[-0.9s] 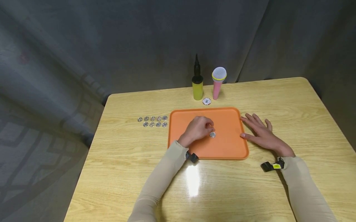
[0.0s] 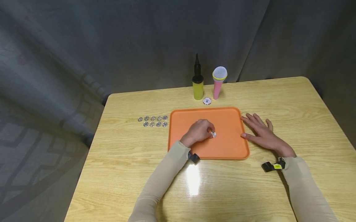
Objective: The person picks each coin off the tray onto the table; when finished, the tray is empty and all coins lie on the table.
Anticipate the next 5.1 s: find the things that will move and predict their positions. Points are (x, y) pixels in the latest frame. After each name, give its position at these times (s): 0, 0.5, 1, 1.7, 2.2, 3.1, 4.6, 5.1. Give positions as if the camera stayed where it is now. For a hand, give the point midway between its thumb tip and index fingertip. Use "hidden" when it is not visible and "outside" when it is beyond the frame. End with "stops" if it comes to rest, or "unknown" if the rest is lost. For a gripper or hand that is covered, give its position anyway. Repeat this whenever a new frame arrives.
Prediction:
silver coin: (214, 134) (214, 134) (213, 134) (211, 135) (206, 132) (192, 128) (160, 124) (148, 124)
left hand: (217, 135) (218, 135) (216, 135) (212, 133) (207, 130) (192, 127) (157, 124) (145, 124)

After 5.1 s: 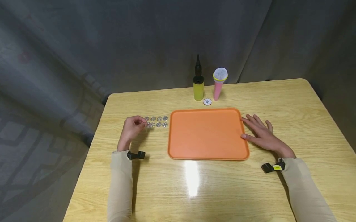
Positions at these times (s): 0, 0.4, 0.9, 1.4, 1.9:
silver coin: (148, 125) (138, 123) (139, 125) (139, 125) hidden
left hand: (146, 124) (136, 123) stops

